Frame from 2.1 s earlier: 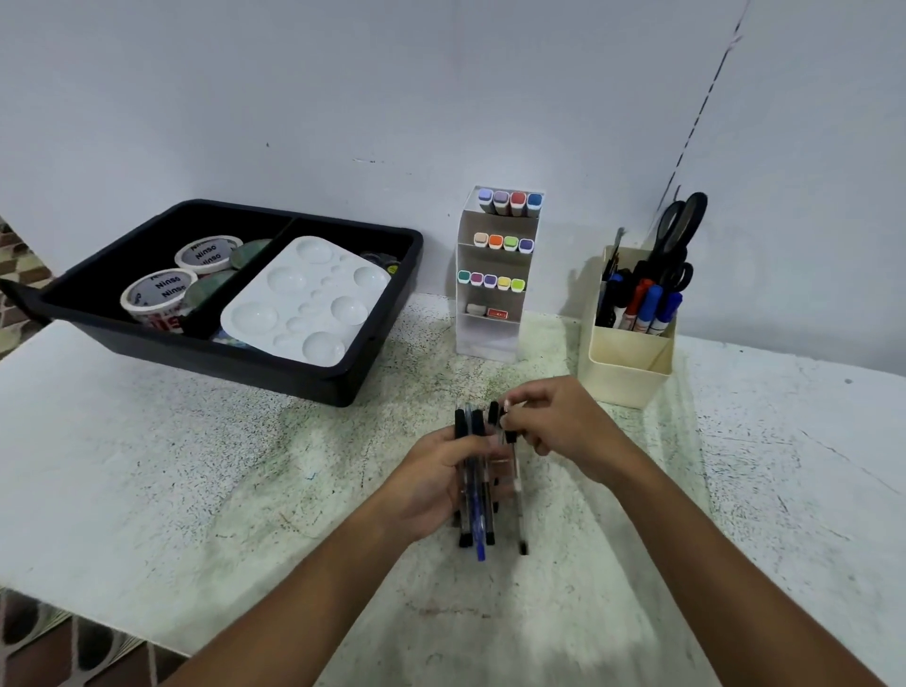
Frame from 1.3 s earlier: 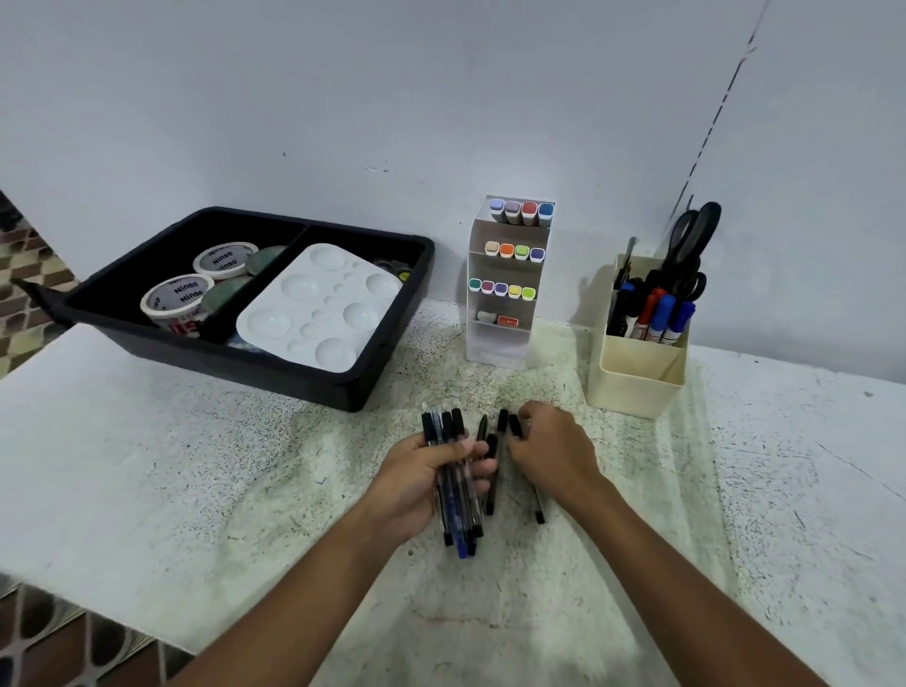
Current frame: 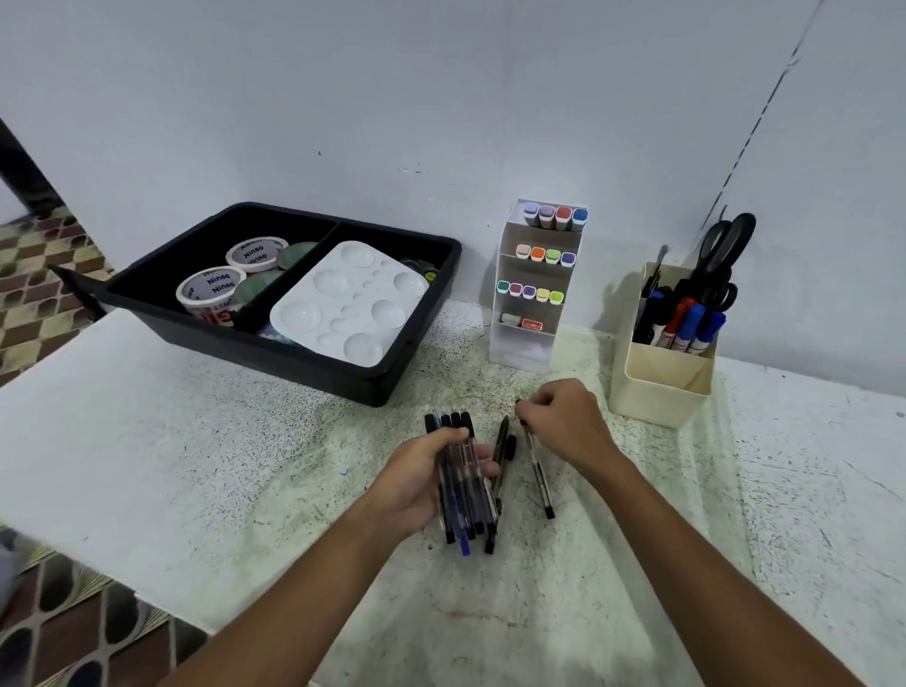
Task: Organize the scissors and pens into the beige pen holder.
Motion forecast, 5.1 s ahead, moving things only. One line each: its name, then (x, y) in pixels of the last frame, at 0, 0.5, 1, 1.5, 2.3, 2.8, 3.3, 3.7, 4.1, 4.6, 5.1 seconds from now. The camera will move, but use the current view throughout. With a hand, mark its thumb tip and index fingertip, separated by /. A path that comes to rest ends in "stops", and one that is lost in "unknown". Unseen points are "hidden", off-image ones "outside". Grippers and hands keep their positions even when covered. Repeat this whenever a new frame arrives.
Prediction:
bunch of ballpoint pens: (460, 482) (457, 480) (461, 481) (448, 480) (470, 468) (545, 462) (631, 471) (663, 440) (647, 411) (688, 377) (719, 358)
clear pen with black cap: (500, 494) (502, 495) (518, 482) hidden hidden hidden hidden hidden hidden hidden hidden
dark olive pen: (498, 462) (498, 462) (498, 462) (489, 476) (526, 452) (581, 445) hidden hidden hidden (797, 485) (797, 485)
left hand: (469, 436)/(485, 452) (474, 452)/(482, 454) (475, 430)/(489, 454) (461, 449)/(475, 458) (482, 428)/(497, 446) (568, 445)/(565, 416) (656, 457)/(567, 374) (651, 421)/(572, 388) (540, 392)/(607, 397) (613, 368)/(619, 361) (676, 496)/(645, 476)
right hand: (523, 410)/(534, 426) (509, 428)/(522, 437) (503, 409)/(508, 421) (486, 425)/(516, 437) (510, 404)/(517, 414) (577, 402)/(571, 411) (618, 415)/(621, 426) (651, 384)/(645, 391) (629, 378)/(624, 359) (664, 359)/(658, 349) (703, 336)/(694, 325)

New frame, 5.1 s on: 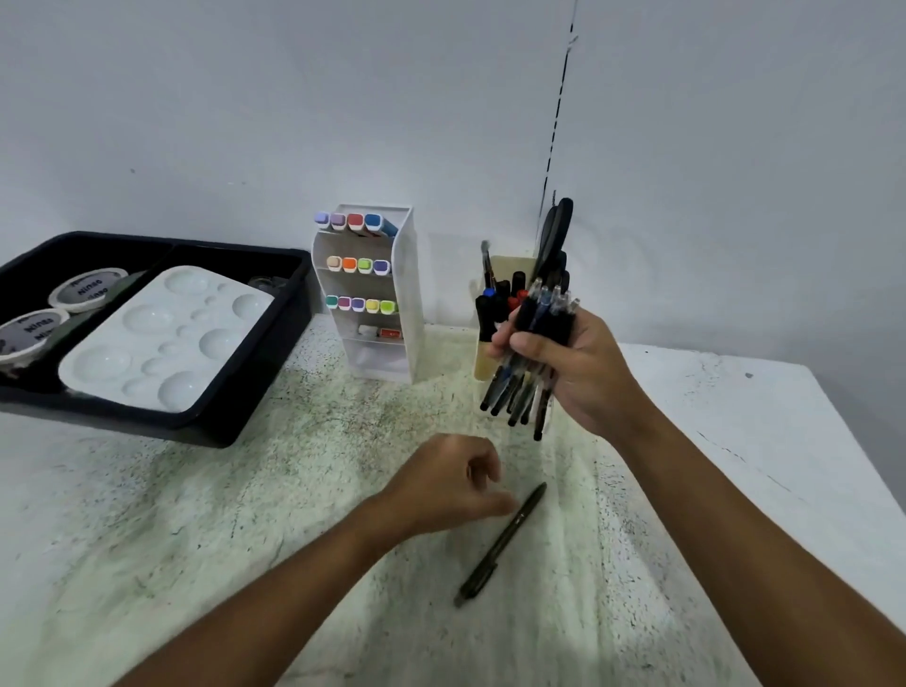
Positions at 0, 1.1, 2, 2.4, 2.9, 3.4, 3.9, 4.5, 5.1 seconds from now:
bunch of ballpoint pens: (532, 357) (517, 439) (514, 405) (505, 398) (514, 333) (509, 332) (516, 362) (518, 371) (516, 374)
dark olive pen: (501, 543) (479, 458) (483, 420) (485, 400) (497, 320) hidden hidden hidden hidden
left hand: (522, 501)/(495, 484) (492, 425)/(491, 417) (403, 395)/(459, 396) (417, 381)/(477, 387) (441, 322)/(450, 311) (494, 341)/(493, 301) (488, 360)/(488, 327) (495, 390)/(499, 330) (513, 385)/(517, 355)
right hand: (513, 336)/(507, 325) (516, 394)/(498, 391) (511, 370)/(509, 355) (493, 367)/(495, 351) (488, 320)/(480, 304) (477, 355)/(472, 340) (493, 386)/(482, 356) (533, 403)/(534, 339) (529, 386)/(528, 368)

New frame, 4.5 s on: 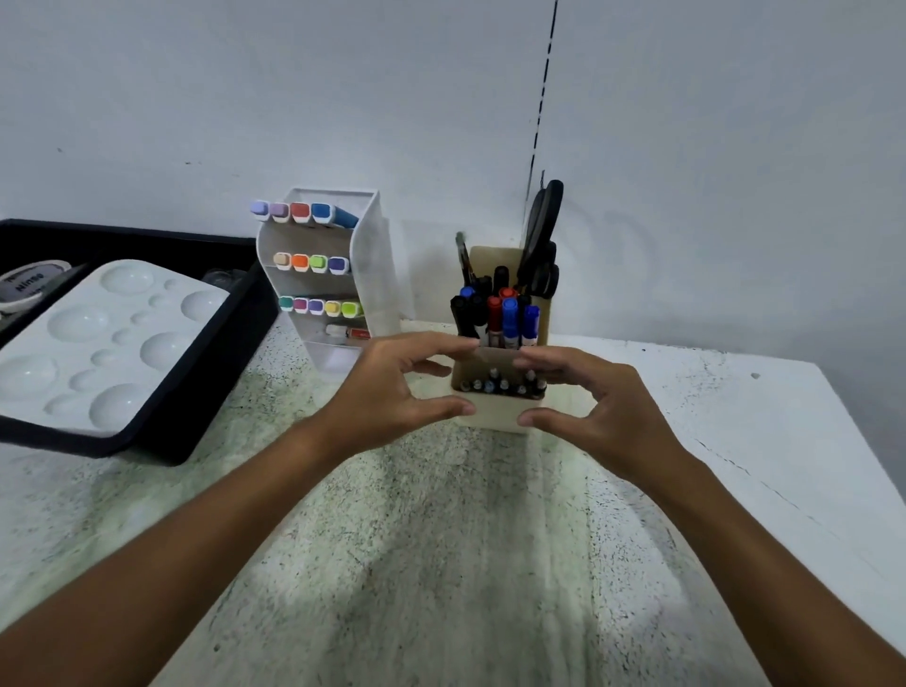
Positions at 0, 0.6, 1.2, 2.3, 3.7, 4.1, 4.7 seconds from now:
left hand: (474, 406)/(479, 337) (496, 398)/(499, 364) (488, 395)/(497, 355) (474, 394)/(479, 357) (496, 414)/(460, 333) (480, 415)/(462, 347) (454, 319)/(460, 284)
right hand: (517, 420)/(518, 347) (514, 398)/(512, 378) (510, 400)/(504, 365) (517, 408)/(514, 377) (487, 419)/(534, 343) (500, 416)/(529, 353) (583, 315)/(571, 290)

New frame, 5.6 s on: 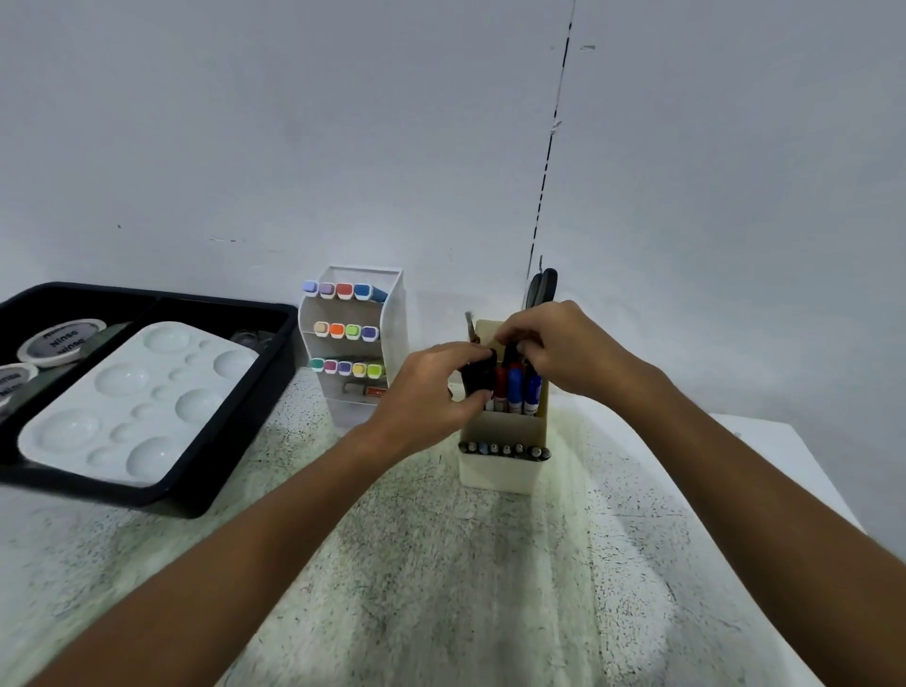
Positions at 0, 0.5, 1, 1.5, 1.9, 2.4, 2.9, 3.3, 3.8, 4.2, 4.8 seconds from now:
left hand: (485, 389)/(490, 346) (494, 392)/(497, 344) (496, 383)/(508, 349) (484, 375)/(491, 345) (464, 380)/(476, 350) (464, 382)/(481, 351) (452, 456)/(440, 386) (505, 471)/(479, 393) (506, 474)/(471, 398) (518, 468)/(522, 424) (473, 436)/(448, 365)
right hand: (529, 337)/(499, 340) (545, 343)/(493, 327) (558, 358)/(508, 332) (565, 359)/(531, 339) (575, 393)/(531, 370) (574, 396)/(536, 379) (562, 476)/(563, 396) (499, 481)/(532, 401) (508, 476)/(551, 399) (522, 467)/(524, 433) (568, 452)/(575, 384)

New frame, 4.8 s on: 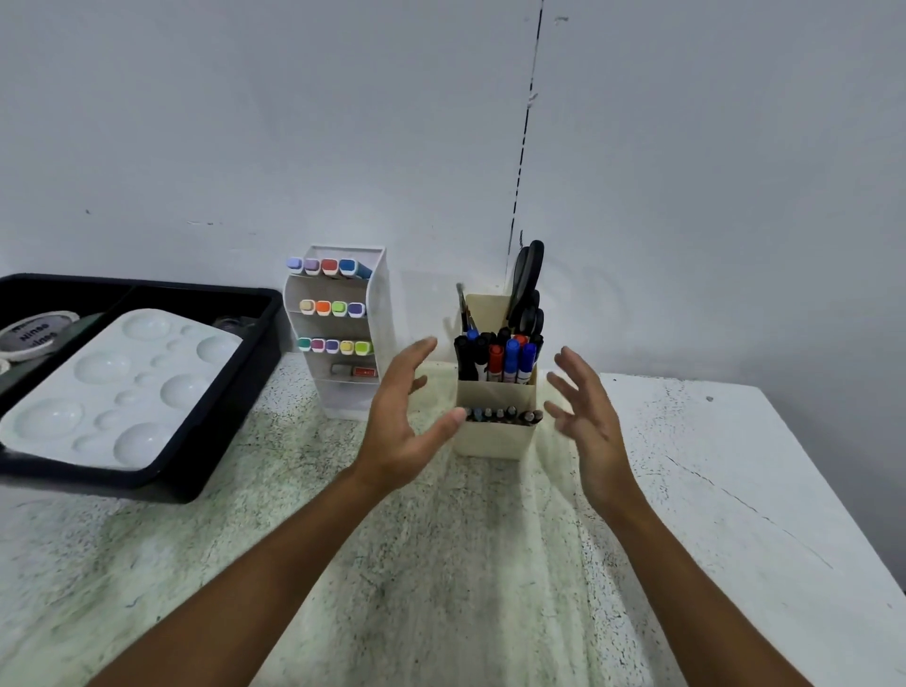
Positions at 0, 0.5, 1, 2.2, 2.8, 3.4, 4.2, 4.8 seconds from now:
white tiered marker rack: (340, 331) (340, 331) (340, 331) (396, 339) (398, 340) stops
left hand: (463, 404)/(436, 338) (458, 388)/(438, 325) (462, 436)/(434, 386) (449, 401)/(365, 364) (455, 400)/(367, 363) (360, 340)/(315, 280) (346, 321)/(350, 298) (355, 360)/(349, 322)
right hand: (554, 416)/(558, 352) (565, 370)/(550, 332) (496, 434)/(525, 383) (483, 435)/(523, 383) (484, 435)/(523, 382) (534, 360)/(552, 290) (452, 306)/(446, 287) (447, 339)/(435, 319)

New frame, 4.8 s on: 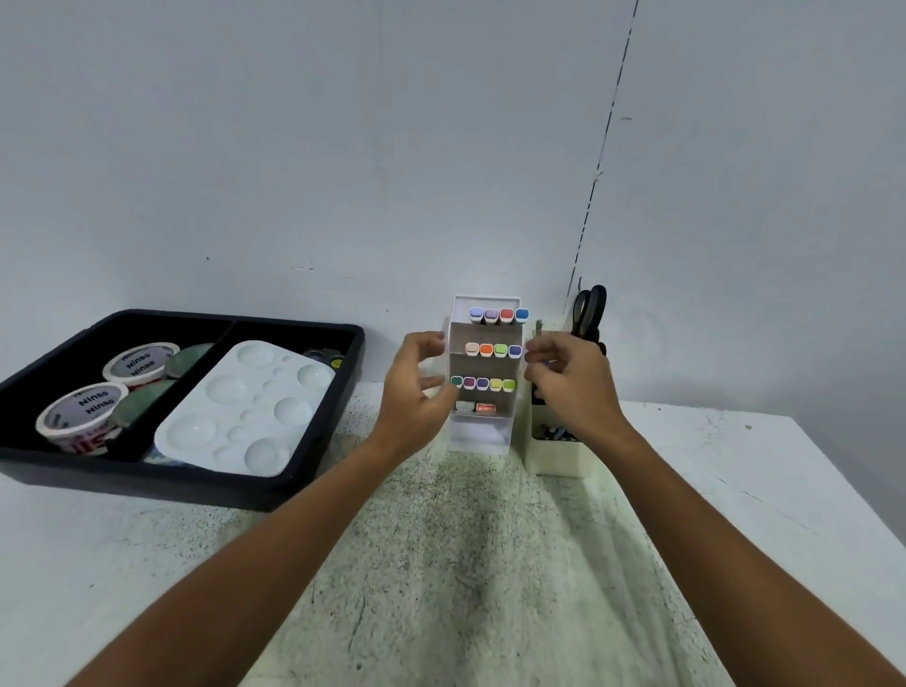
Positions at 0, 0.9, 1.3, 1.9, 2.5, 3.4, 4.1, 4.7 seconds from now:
bunch of ballpoint pens: (556, 433) (556, 433) (586, 434) (574, 430) stops
black tray with palette and tape rolls: (170, 404) (170, 404) (170, 404) (170, 404) (170, 404) (170, 404) (214, 406) (244, 414)
left hand: (456, 382)/(450, 350) (498, 450)/(464, 401) (600, 442)/(598, 404) (583, 435)/(587, 399) (568, 455)/(544, 405) (432, 493)/(414, 445) (35, 446)/outside (70, 472)/(46, 415)
right hand: (532, 366)/(522, 348) (629, 437)/(617, 392) (626, 436)/(632, 407) (607, 411)/(586, 405) (611, 468)/(597, 420) (546, 519)/(552, 494) (180, 481)/(305, 391) (243, 505)/(366, 415)

